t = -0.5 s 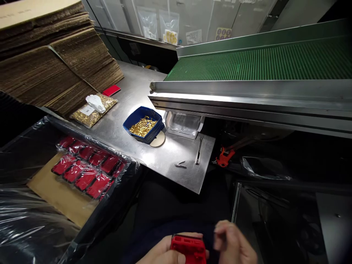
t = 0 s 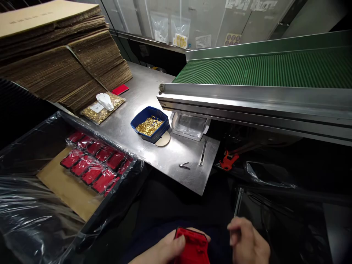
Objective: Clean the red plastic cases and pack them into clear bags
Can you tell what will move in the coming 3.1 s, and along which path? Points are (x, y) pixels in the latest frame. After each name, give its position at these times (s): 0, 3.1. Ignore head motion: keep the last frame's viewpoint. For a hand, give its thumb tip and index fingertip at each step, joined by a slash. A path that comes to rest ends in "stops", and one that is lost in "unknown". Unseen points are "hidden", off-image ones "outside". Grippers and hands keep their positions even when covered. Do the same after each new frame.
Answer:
red and black plastic case: (193, 248) outside
left hand: (183, 234)/(206, 241) outside

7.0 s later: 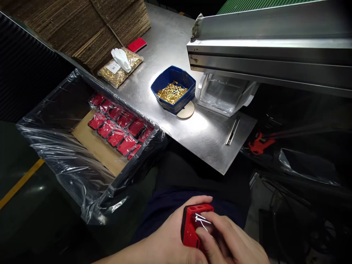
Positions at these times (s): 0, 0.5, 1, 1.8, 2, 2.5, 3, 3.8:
red and black plastic case: (195, 229) (196, 229) (201, 240) (200, 244) (200, 244) (202, 242) (201, 216) (186, 133)
metal nail clipper: hidden hidden (205, 221) (199, 216) (199, 215) (202, 213) (213, 136) hidden
left hand: outside/(210, 203) outside/(209, 203) outside/(214, 207) outside/(229, 213) (204, 259)/(229, 218) (203, 245)/(227, 224) (198, 232)/(210, 210) (183, 128)/(181, 124)

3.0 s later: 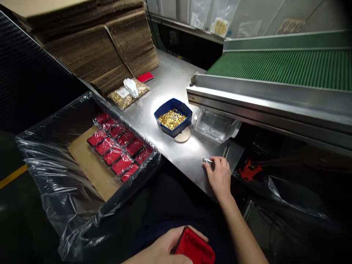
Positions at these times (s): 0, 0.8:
red and black plastic case: (194, 249) (183, 156)
left hand: outside/(204, 243) (181, 152)/(179, 148)

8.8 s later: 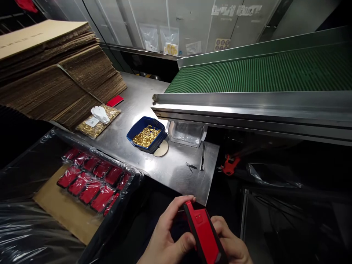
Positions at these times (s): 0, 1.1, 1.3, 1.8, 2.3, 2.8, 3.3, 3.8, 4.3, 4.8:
red and black plastic case: (202, 233) (199, 234) (191, 225) (192, 225) (195, 229) (197, 230) (193, 229) (160, 252) outside (156, 252)
beige semicircular pad: (162, 148) (162, 148) (162, 148) (162, 148) (162, 148) (162, 148) (162, 148) (162, 148) (157, 160) (164, 200)
left hand: (193, 240)/(192, 200) outside/(195, 199) (183, 197)/(196, 210) (189, 219)/(190, 195) (187, 228)/(186, 202) (187, 225)/(185, 207) (182, 222)/(184, 204) (149, 232)/(168, 218) (130, 244)/(151, 233) (148, 224)/(164, 218)
right hand: (212, 263)/(203, 259) (219, 241)/(213, 235) (203, 257)/(198, 253) (203, 206)/(194, 209) (204, 203)/(198, 207) (201, 205)/(194, 211) (200, 207)/(194, 207) (182, 193)/(181, 203) (161, 157)/(165, 158) unknown

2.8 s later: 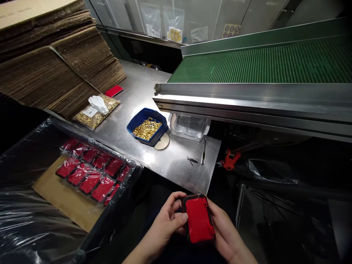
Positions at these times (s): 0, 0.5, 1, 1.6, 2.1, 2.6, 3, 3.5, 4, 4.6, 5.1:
red and black plastic case: (198, 219) (194, 218) (162, 237) (145, 259) (159, 236) (165, 255) (166, 259) (165, 259) (164, 258) (163, 260) (162, 257)
beige semicircular pad: (162, 142) (162, 142) (162, 142) (159, 151) (166, 190) outside (180, 248) (173, 255) (173, 254) (182, 253) (179, 245)
left hand: (189, 214)/(187, 197) (184, 211)/(186, 194) (152, 219)/(170, 206) (134, 229)/(153, 219) (150, 211)/(166, 206) (160, 218)/(173, 220) (160, 221)/(173, 225) (162, 221)/(174, 227) (162, 223)/(174, 230) (161, 222)/(174, 232) (157, 216)/(172, 230)
right hand: (202, 196)/(195, 201) (201, 198)/(195, 197) (184, 184)/(183, 193) (163, 149)/(167, 149) unknown

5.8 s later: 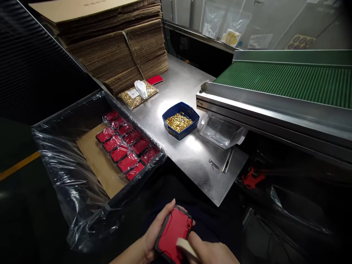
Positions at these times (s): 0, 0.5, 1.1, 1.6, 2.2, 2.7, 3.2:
red and black plastic case: (174, 234) (174, 236) (173, 230) (171, 215) (173, 210) (171, 214) (174, 212)
beige semicircular pad: (186, 248) (191, 235) (188, 227) (188, 154) (189, 148) stops
orange air blow gun: (252, 178) (252, 178) (252, 178) (252, 178) (246, 173) (212, 241) (221, 235)
left hand: (174, 198)/(186, 214) (176, 200)/(186, 216) (177, 198)/(181, 220) (169, 194)/(179, 206) (177, 197)/(175, 189) (167, 199)/(169, 189) (175, 227)/(177, 185)
right hand: (195, 250)/(187, 243) (191, 242)/(189, 241) (187, 236)/(187, 234) (195, 154)/(197, 152) (253, 178)/(243, 166) (220, 256)/(220, 241) (222, 249)/(231, 240)

